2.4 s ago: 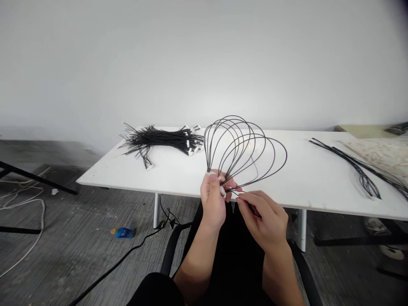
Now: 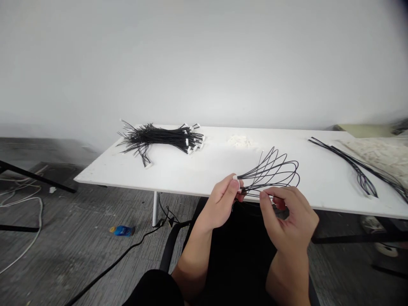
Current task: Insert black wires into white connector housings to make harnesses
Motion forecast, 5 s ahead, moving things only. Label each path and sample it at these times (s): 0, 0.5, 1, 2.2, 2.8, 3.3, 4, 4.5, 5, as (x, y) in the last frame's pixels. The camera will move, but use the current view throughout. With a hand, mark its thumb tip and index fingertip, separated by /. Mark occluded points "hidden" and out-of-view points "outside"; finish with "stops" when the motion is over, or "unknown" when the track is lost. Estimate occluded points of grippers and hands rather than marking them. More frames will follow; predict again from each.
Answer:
looped black wire harness with white connectors: (268, 173) (268, 177) (269, 176) (239, 162) (233, 160) (236, 164) (257, 168) (259, 170) (261, 170)
left hand: (237, 179)/(242, 193) (240, 181)/(243, 196) (240, 180)/(246, 193) (217, 164)/(223, 174) (214, 165)/(221, 175) (218, 165)/(222, 178) (232, 177)/(239, 187) (235, 181)/(242, 190) (237, 182)/(242, 193)
right hand: (264, 194)/(265, 195) (257, 197)/(256, 194) (250, 194)/(249, 193) (240, 194)/(239, 191) (255, 197)/(248, 197) (356, 192)/(340, 195) (257, 195)/(255, 193) (256, 197)/(256, 197) (257, 195)/(256, 194)

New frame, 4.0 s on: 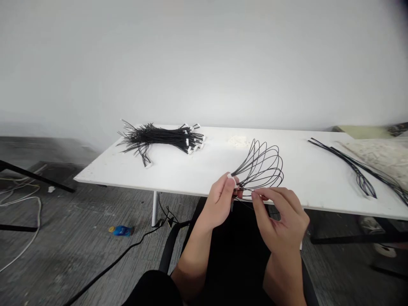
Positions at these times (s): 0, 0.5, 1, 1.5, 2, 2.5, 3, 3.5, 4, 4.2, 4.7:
looped black wire harness with white connectors: (258, 168) (260, 171) (261, 170) (264, 169) (268, 170) (240, 162) (227, 158) (224, 160) (233, 161) (236, 161) (247, 167)
left hand: (232, 177)/(240, 187) (236, 181)/(242, 190) (238, 182)/(242, 193) (241, 182)/(244, 195) (242, 182)/(243, 194) (209, 163)/(215, 178) (204, 164)/(210, 175) (207, 165)/(213, 175) (208, 166)/(216, 177) (208, 165)/(217, 176) (220, 168)/(227, 178)
right hand: (257, 195)/(256, 193) (256, 197)/(256, 197) (257, 195)/(256, 194) (257, 194)/(257, 195) (254, 194)/(252, 191) (263, 191)/(261, 182) (268, 191)/(268, 182) (282, 206)/(307, 192) (298, 201)/(302, 195) (334, 202)/(334, 201) (357, 212)/(367, 216)

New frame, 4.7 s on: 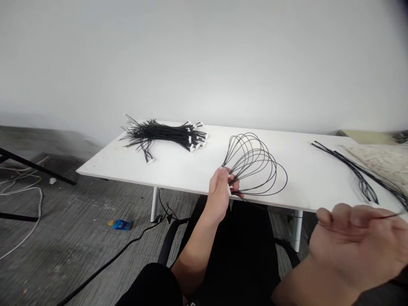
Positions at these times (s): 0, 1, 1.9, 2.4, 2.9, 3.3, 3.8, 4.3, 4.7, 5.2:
looped black wire harness with white connectors: (252, 167) (272, 173) (230, 160) (231, 161) (225, 158) (246, 159) (253, 163) stops
left hand: (225, 167)/(231, 177) (244, 181)/(249, 194) (204, 164)/(212, 175) (206, 163)/(212, 173) (205, 164)/(213, 173) (219, 174)/(229, 180) (224, 180)/(234, 183) (227, 180)/(235, 183) stops
right hand: (363, 216)/(373, 220) (267, 196)/(267, 196) (267, 195)/(266, 188) (244, 200)/(249, 188) (367, 208)/(352, 196) (263, 202)/(265, 195) (262, 199)/(264, 196) (262, 202)/(264, 203) (261, 205)/(261, 205) (263, 205)/(264, 206)

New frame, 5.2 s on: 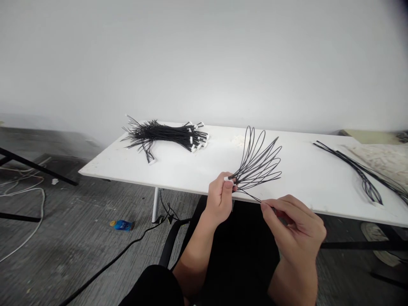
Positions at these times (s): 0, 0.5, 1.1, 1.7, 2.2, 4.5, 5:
looped black wire harness with white connectors: (256, 162) (263, 168) (272, 158) (294, 140) (299, 111) hidden hidden
loose-ended black wire bundle with white connector: (149, 150) (149, 150) (149, 150) (149, 150) (149, 150) (134, 144) (99, 108)
left hand: (228, 181)/(237, 182) (235, 183)/(242, 189) (242, 164)/(246, 176) (266, 154)/(267, 166) (268, 133)/(269, 146) (142, 144)/(133, 139) (110, 101)/(87, 88)
right hand: (263, 206)/(264, 207) (274, 193)/(272, 197) (266, 179)/(265, 173) (285, 160)/(283, 163) (280, 143)/(280, 140) unknown

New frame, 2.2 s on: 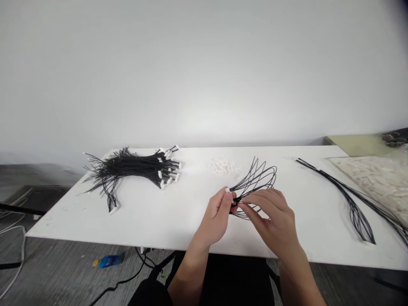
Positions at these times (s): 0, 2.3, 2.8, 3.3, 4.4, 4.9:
looped black wire harness with white connectors: (254, 184) hidden hidden (312, 158) stops
loose-ended black wire bundle with white connector: (110, 193) (93, 193) outside (131, 111) (183, 159) (189, 163)
left hand: (230, 191)/(235, 204) (98, 197)/(90, 190) (2, 192)/outside (134, 106)/(127, 104) (175, 128)/(185, 105) (172, 127)/(179, 121)

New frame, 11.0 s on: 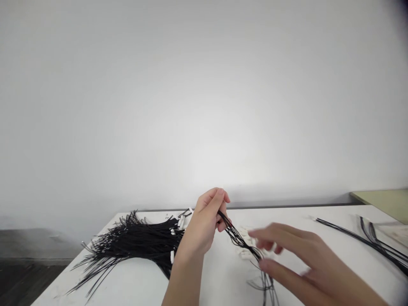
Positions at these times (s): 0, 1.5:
loose-ended black wire bundle with white connector: (244, 242) (246, 254)
left hand: (224, 187)/(227, 203) (193, 185)/(192, 204)
right hand: (266, 266)/(260, 245) (337, 272)/(327, 253)

